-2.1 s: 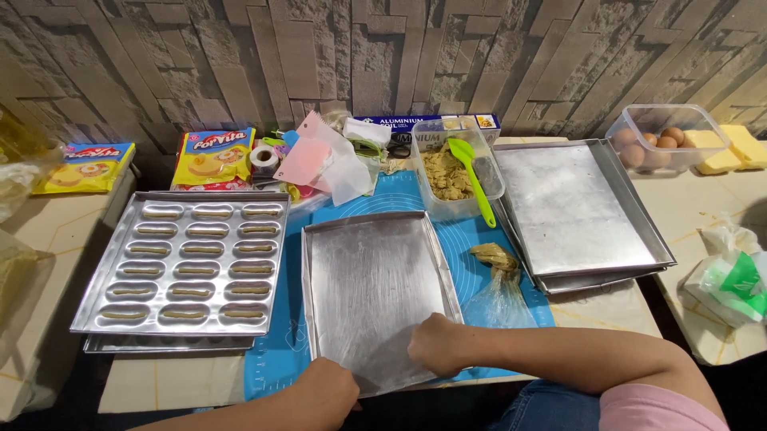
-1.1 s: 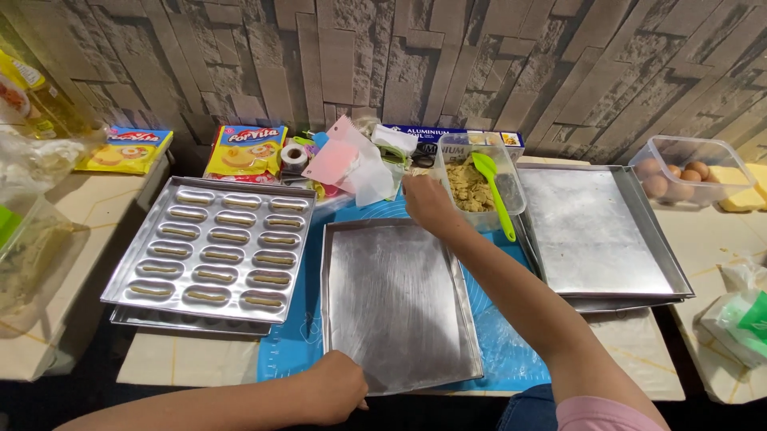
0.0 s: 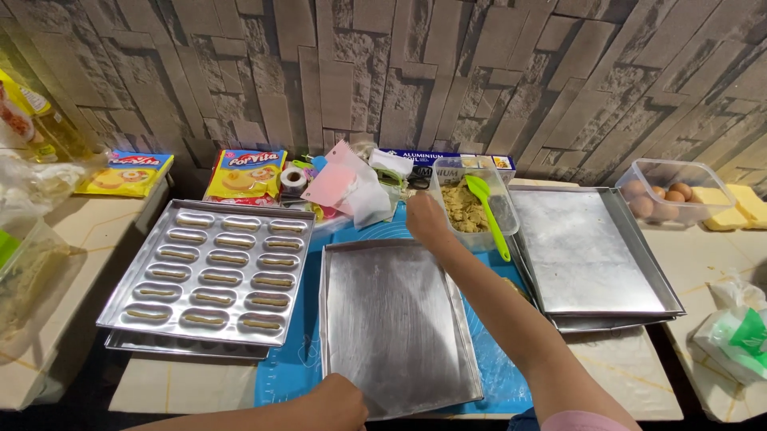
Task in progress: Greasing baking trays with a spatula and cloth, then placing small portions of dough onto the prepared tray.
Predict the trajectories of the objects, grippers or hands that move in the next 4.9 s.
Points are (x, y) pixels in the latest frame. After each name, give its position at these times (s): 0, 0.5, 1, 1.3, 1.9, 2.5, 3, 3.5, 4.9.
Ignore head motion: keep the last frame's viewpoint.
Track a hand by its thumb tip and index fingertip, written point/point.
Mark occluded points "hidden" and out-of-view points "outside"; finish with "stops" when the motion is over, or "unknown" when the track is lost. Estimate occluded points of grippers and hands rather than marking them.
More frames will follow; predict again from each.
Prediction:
small clear plastic bag of scraps: (363, 146) (363, 146) (363, 146) (363, 146) (351, 138) (387, 201) (389, 279) (385, 292) (376, 275)
white tissue: (391, 163) (391, 163) (379, 156) (372, 158) (382, 160) (392, 162) stops
small pale clump of dough scraps: (417, 196) (417, 196) (417, 196) (417, 196) (417, 196) (417, 196) (417, 196) (417, 196) (397, 208)
left hand: (357, 420)/(334, 424) (361, 375)/(358, 381) (349, 172)/(361, 157) (352, 166)/(354, 163) (333, 158)/(340, 156) (396, 214)/(386, 190) (393, 284)/(385, 276) (379, 273)/(380, 270) (370, 265)/(381, 257)
right hand: (417, 212)/(417, 219) (407, 191)/(406, 197) (397, 179)/(387, 177) (382, 158)/(378, 157) (364, 119)/(361, 125) (396, 195)/(393, 178) (410, 282)/(399, 264) (422, 215)/(412, 211) (401, 214)/(399, 214)

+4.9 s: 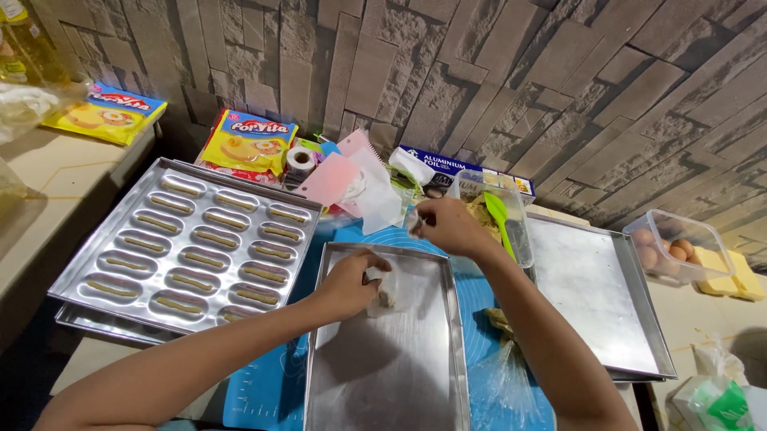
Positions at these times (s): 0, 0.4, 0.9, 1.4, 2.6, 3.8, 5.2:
small clear plastic bag of scraps: (382, 295) (393, 291) (407, 289) (419, 300) (440, 320) (439, 331) (436, 333)
white tissue: (411, 166) (411, 166) (411, 166) (411, 166) (416, 107) (343, 165) (343, 165)
left hand: (376, 282)/(388, 274) (388, 300)/(397, 273) (393, 290)/(401, 266) (411, 298)/(418, 265) (415, 98)/(418, 100) (411, 189)/(415, 195) (419, 196)/(421, 197)
right hand: (418, 230)/(415, 229) (409, 296)/(397, 276) (413, 315)/(399, 299) (421, 301)/(412, 298) (442, 352)/(436, 349) (433, 373)/(429, 372) (431, 376)/(423, 375)

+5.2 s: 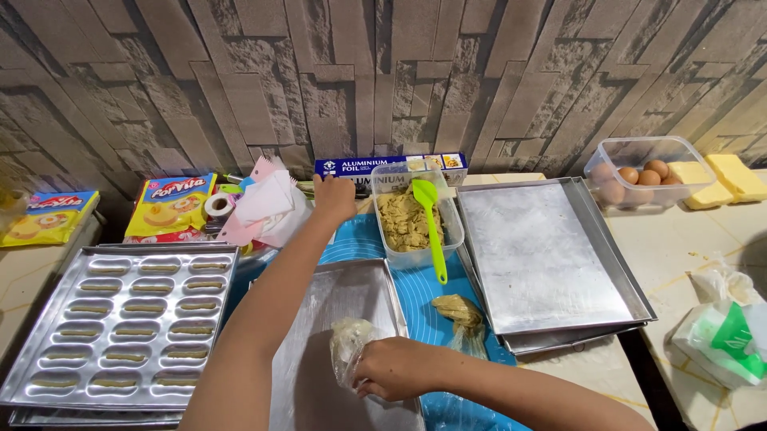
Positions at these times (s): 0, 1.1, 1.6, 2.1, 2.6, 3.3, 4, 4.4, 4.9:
left hand: (348, 205)/(348, 206) (344, 208)/(362, 204) (348, 209)/(360, 206) (355, 202)/(362, 205) (355, 213)/(359, 212) (361, 198)/(370, 195) (362, 212)/(368, 205) (366, 209)/(368, 202) (356, 210)/(366, 205)

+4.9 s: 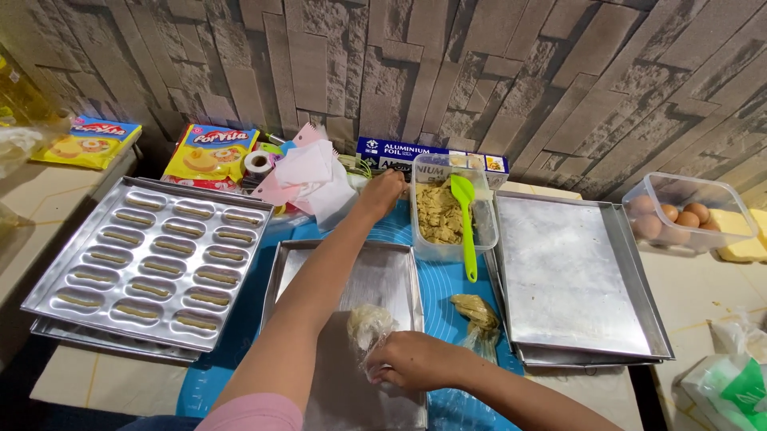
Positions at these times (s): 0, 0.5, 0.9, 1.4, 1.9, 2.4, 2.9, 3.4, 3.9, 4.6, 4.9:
small clear plastic bag of scraps: (370, 332) (366, 317) (361, 326) (360, 322) (363, 263) (351, 126) (347, 136) (344, 145) stops
clear piping bag with dough: (479, 321) (479, 321) (479, 321) (479, 321) (479, 321) (479, 321) (479, 321) (479, 321) (479, 321) (477, 323) (401, 328)
left hand: (389, 196)/(399, 194) (380, 204)/(390, 205) (354, 293)/(371, 303) (371, 337)/(375, 302) (360, 245)/(358, 237) (342, 116)/(346, 113) (349, 146)/(353, 144) (342, 201)/(338, 194) (276, 359)/(267, 356) (315, 349)/(297, 352) (374, 367)/(381, 314)
right hand: (374, 374)/(375, 385) (375, 331)/(367, 333) (394, 315)/(384, 318) (399, 303)/(390, 304) (405, 290)/(394, 288) (410, 286)/(401, 288) (404, 289)/(395, 292) (425, 292)/(405, 313) (530, 304)/(522, 325) (490, 305)/(481, 293) (411, 304)/(397, 304)

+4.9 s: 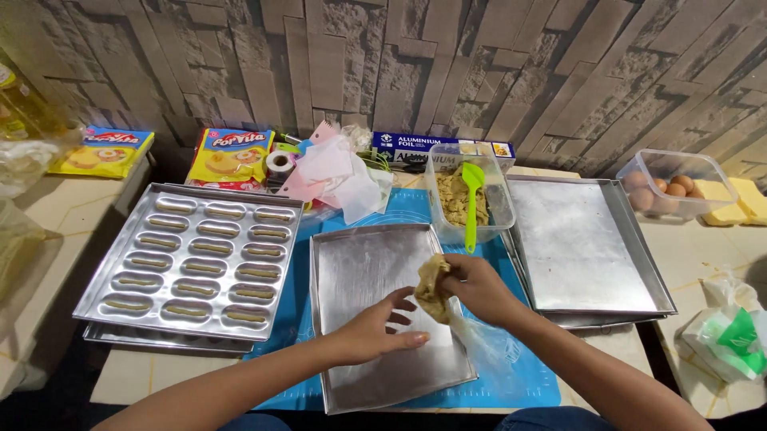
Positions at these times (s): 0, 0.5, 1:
clear piping bag with dough: (439, 299) (364, 287) (363, 297)
left hand: (425, 333)/(417, 289) (372, 290)/(370, 283) (368, 319)/(364, 296)
right hand: (444, 278)/(431, 279) (366, 212)/(354, 210) (310, 192)/(300, 180)

